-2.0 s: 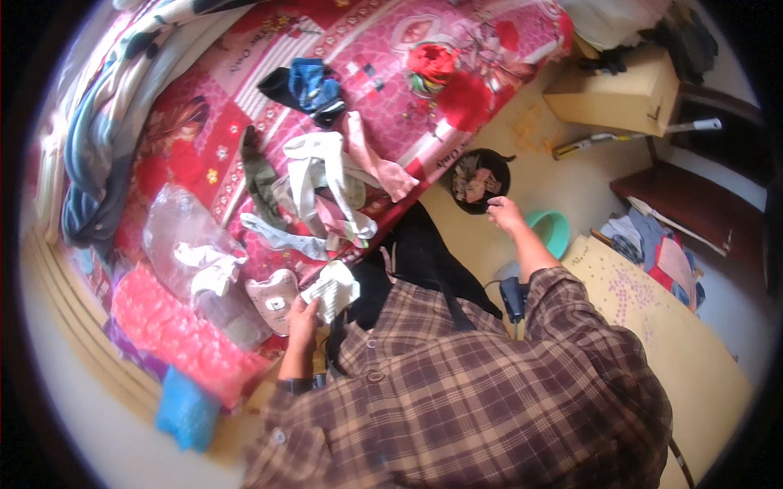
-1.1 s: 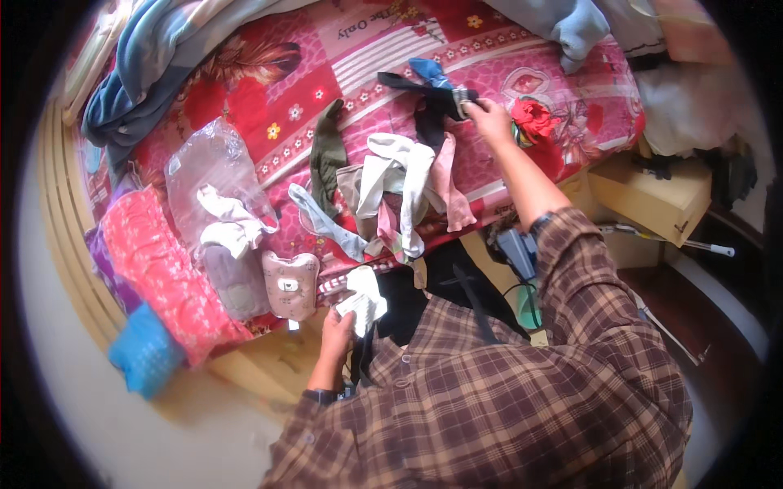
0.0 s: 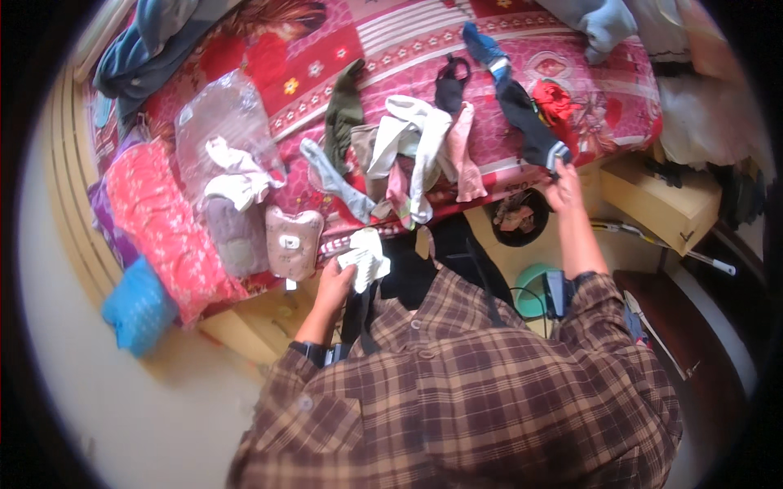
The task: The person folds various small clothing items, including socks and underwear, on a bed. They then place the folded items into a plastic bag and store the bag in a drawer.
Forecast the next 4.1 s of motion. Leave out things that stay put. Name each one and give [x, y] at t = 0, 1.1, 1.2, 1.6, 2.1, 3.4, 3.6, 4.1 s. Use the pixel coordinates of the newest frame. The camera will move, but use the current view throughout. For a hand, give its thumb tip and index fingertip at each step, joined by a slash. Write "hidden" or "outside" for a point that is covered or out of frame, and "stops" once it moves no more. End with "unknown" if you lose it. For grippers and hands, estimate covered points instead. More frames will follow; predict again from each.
white ribbed sock: [366, 258] [357, 264] [355, 263] [354, 262] [342, 276] [360, 257] [361, 243] [400, 259]
black sock with striped cuff: [529, 122] [508, 225] stops
dark blue patterned sock: [485, 49] [474, 61] stops
pale pink sock: [462, 153] [463, 136] [473, 138] [519, 156] [498, 143] [453, 137] stops
pink sock with green stripes: [399, 193] [399, 193] [399, 193] [399, 193] [399, 193] [566, 221] [555, 246] [530, 291]
left hand: [354, 266]/[354, 257] [340, 274]/[340, 266] [338, 276]/[338, 268] [328, 290]/[326, 267] [332, 295]/[327, 278] [337, 273]/[337, 273] [347, 269]/[341, 270] [381, 281]/[388, 275]
right hand: [558, 158]/[558, 157] [465, 178]/[468, 166] [480, 171]/[484, 163] [533, 151]/[535, 141] [510, 157]/[507, 138] [579, 228]/[585, 213] [566, 261]/[572, 250] [539, 291]/[551, 286]

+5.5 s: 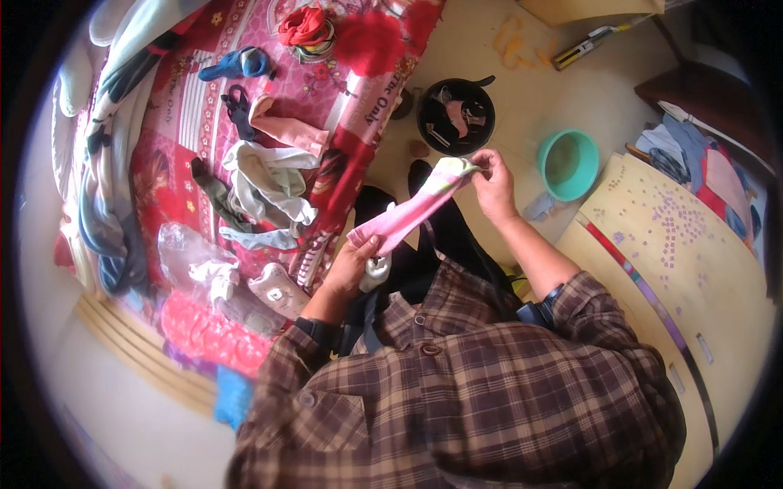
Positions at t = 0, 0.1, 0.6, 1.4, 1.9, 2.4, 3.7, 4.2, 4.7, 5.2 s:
white ribbed sock: [376, 271] [375, 270] [378, 252] [360, 268] [308, 293] [311, 293] [324, 289] [327, 309] [316, 319] [308, 329]
pink sock with green stripes: [411, 209] [414, 209] [431, 147] [413, 127] hidden hidden hidden hidden hidden hidden
long white sock: [263, 192] [263, 192] [263, 192] [263, 192] [252, 206] [269, 151] [267, 255] [264, 258] [247, 287] [235, 329]
white sock: [288, 159] [288, 159] [288, 159] [288, 159] [288, 159] [288, 159] [288, 159] [288, 159] [272, 150] [244, 281]
left hand: [377, 235]/[386, 230] [378, 236]/[386, 229] [369, 233]/[383, 235] [350, 294]/[356, 283] [307, 308]/[310, 302] [309, 305]/[309, 301] [321, 279]/[323, 267] [308, 276]/[321, 268] [299, 293]/[307, 283] [288, 311]/[283, 289]
right hand: [471, 171]/[473, 160] [482, 169]/[479, 159] [495, 173]/[510, 155] [404, 186]/[398, 179] [293, 189]/[284, 180] [308, 97]/[309, 89] [330, 157]/[320, 143] [308, 164]/[311, 147] [298, 123]/[298, 129] [284, 249]/[267, 231]

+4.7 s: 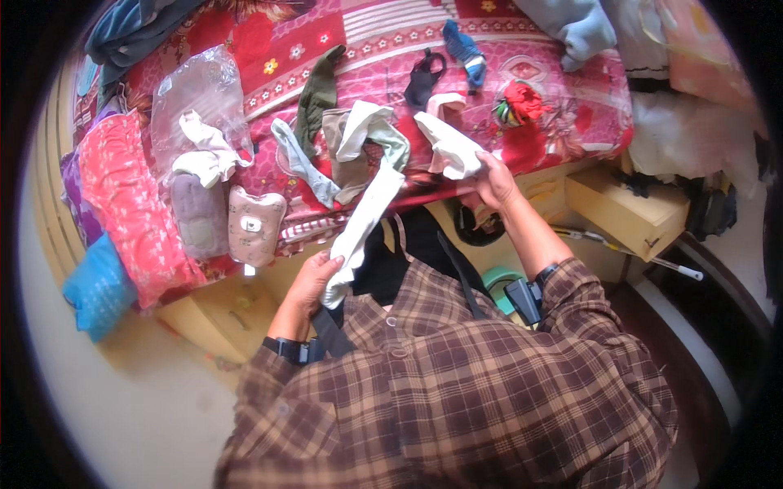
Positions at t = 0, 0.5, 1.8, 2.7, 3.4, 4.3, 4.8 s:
white ribbed sock: [335, 291] [319, 296] [330, 303] [339, 268] [354, 259] [355, 266] [349, 254]
long white sock: [365, 222] [329, 230] [342, 263] [346, 237] [375, 252] [370, 239] [387, 218]
white sock: [450, 145] [426, 239] [399, 282] [384, 255] [405, 275] [404, 267] [421, 242]
left hand: [343, 258]/[349, 253] [328, 268]/[333, 242] [342, 291]/[345, 275] [350, 237]/[352, 223] [363, 230]/[367, 216] [364, 231]/[376, 217] [324, 207]/[364, 209]
right hand: [475, 151]/[458, 148] [477, 238]/[465, 212] [416, 283]/[400, 263] [368, 228]/[365, 212] [390, 258]/[376, 243] [382, 234]/[374, 221] [407, 197]/[392, 206]

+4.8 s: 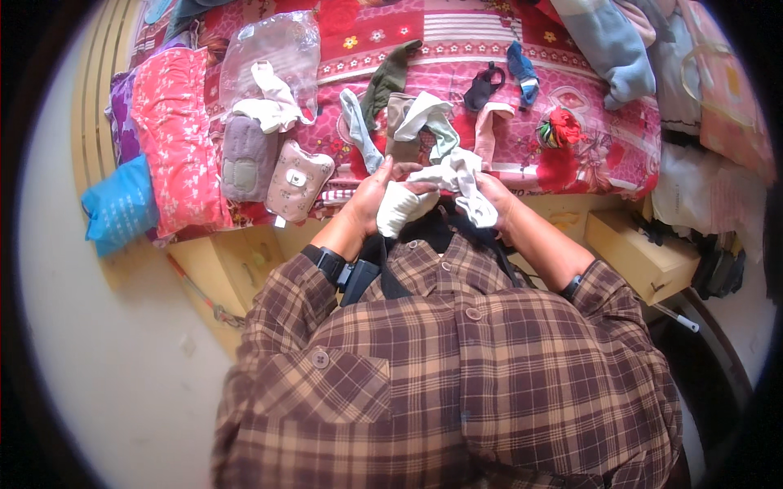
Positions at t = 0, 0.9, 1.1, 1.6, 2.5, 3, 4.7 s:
white ribbed sock: [401, 208] [412, 221] [410, 218] [406, 210] hidden hidden [290, 163]
long white sock: [447, 175] [435, 169] [409, 170] [412, 173] [419, 159] [442, 137] [276, 91]
white sock: [475, 202] [449, 186] [443, 196] [426, 215] [435, 172] [433, 164] [288, 102]
left hand: [389, 156]/[424, 168] [443, 192]/[448, 189] [468, 230]/[469, 217] [417, 160]/[429, 162] [472, 186]/[459, 185] [437, 165]/[430, 158] [274, 128]/[279, 135]
right hand: [463, 167]/[447, 174] [439, 178]/[444, 153] [455, 154]/[453, 149] [455, 214]/[450, 166] [453, 147]/[453, 147] [448, 160]/[462, 147] [461, 201]/[455, 191]

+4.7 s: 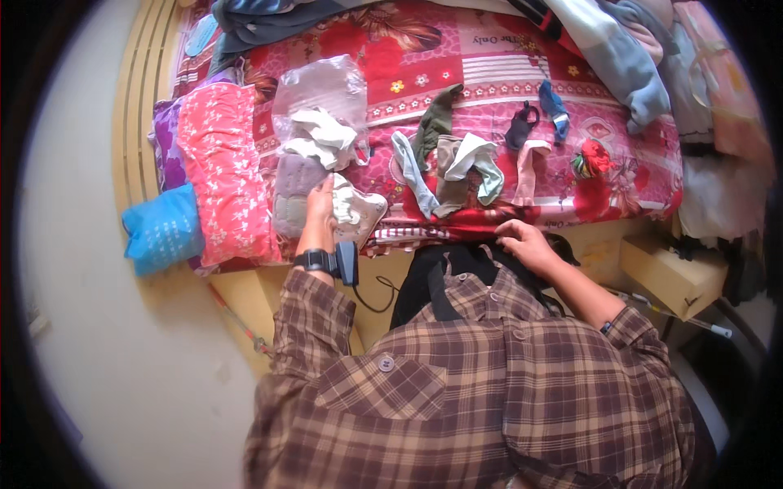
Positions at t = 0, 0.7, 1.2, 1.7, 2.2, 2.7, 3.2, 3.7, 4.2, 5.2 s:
white ribbed sock: [346, 204] [429, 229] [451, 251] [399, 258] [434, 232] [432, 254] [427, 274] [424, 288] [425, 274] hidden
white ankle sock: [466, 155] [466, 155] [466, 155] [471, 152] [501, 185] [474, 227] [473, 236] [434, 249] [430, 234] [479, 235]
pale mint sock: [489, 176] [489, 176] [489, 176] [489, 176] [489, 176] [489, 176] [489, 176] [501, 170] [525, 221] [501, 246]
left hand: [330, 171]/[335, 177] [359, 197]/[375, 200] [418, 267]/[419, 262] [409, 275]/[408, 263] [440, 244]/[437, 224] [437, 222]/[438, 217] [434, 244]/[436, 239] [425, 261]/[428, 251] [420, 248]/[423, 238] [469, 298]/[474, 279]
right hand: [502, 242]/[497, 233] [482, 234]/[480, 223] [498, 223]/[496, 216] [467, 168]/[472, 157] [519, 199]/[501, 175] [502, 233]/[500, 232] [507, 217]/[503, 218] [510, 179]/[513, 177] [528, 222]/[514, 222] [514, 211]/[512, 196]

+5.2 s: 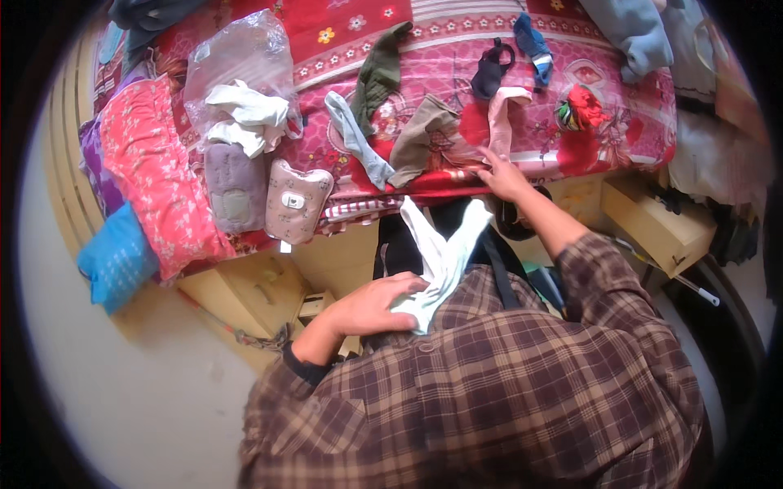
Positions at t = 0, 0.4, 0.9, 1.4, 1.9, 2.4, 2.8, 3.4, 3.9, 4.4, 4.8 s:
dark blue patterned sock: [533, 48] [533, 48] [533, 48] [533, 48] [533, 48] [533, 48] [554, 66] [589, 105] [560, 233] hidden hidden
pale pink sock: [500, 121] [508, 114] [359, 264] [359, 236] [361, 237] [362, 237] [375, 226] [380, 205] [371, 181] [383, 132] [457, 206]
white ankle sock: [423, 240] [383, 224] [347, 231] [368, 263] [373, 263] [373, 253] [384, 245] [387, 225] [343, 197] [355, 146] [426, 243]
pale mint sock: [451, 263] [405, 239] [383, 228] [398, 269] [398, 272] [391, 267] [397, 260] [394, 242] [370, 219] [375, 180] [458, 193]
light blue sock: [357, 141] [357, 141] [357, 141] [330, 123] [415, 24] [412, 148] [548, 68] [613, 144] [570, 252] [553, 244] hidden
olive green sock: [378, 73] [378, 73] [378, 73] [378, 73] [386, 31] [402, 169] [569, 41] [641, 103] [581, 227] hidden hidden
taupe brown sock: [427, 139] [427, 139] [427, 139] [427, 139] [427, 139] [447, 133] [533, 15] [629, 96] [573, 224] hidden hidden
left hand: [416, 318]/[424, 285] [380, 257]/[383, 234] [357, 255]/[359, 251] [375, 281]/[376, 274] [377, 283]/[376, 275] [369, 276]/[369, 267] [374, 268]/[372, 260] [372, 252]/[367, 241] [355, 230]/[330, 206] [339, 186]/[337, 174] [382, 245]/[401, 212]
right hand: [480, 174]/[478, 154] [506, 146]/[506, 141] [371, 265]/[355, 255] [357, 138]/[347, 127] [425, 36]/[423, 25] [447, 159]/[434, 140] [535, 66]/[534, 65] [630, 142]/[615, 132] [559, 254]/[557, 255] [511, 256]/[511, 242] [530, 260]/[430, 213]

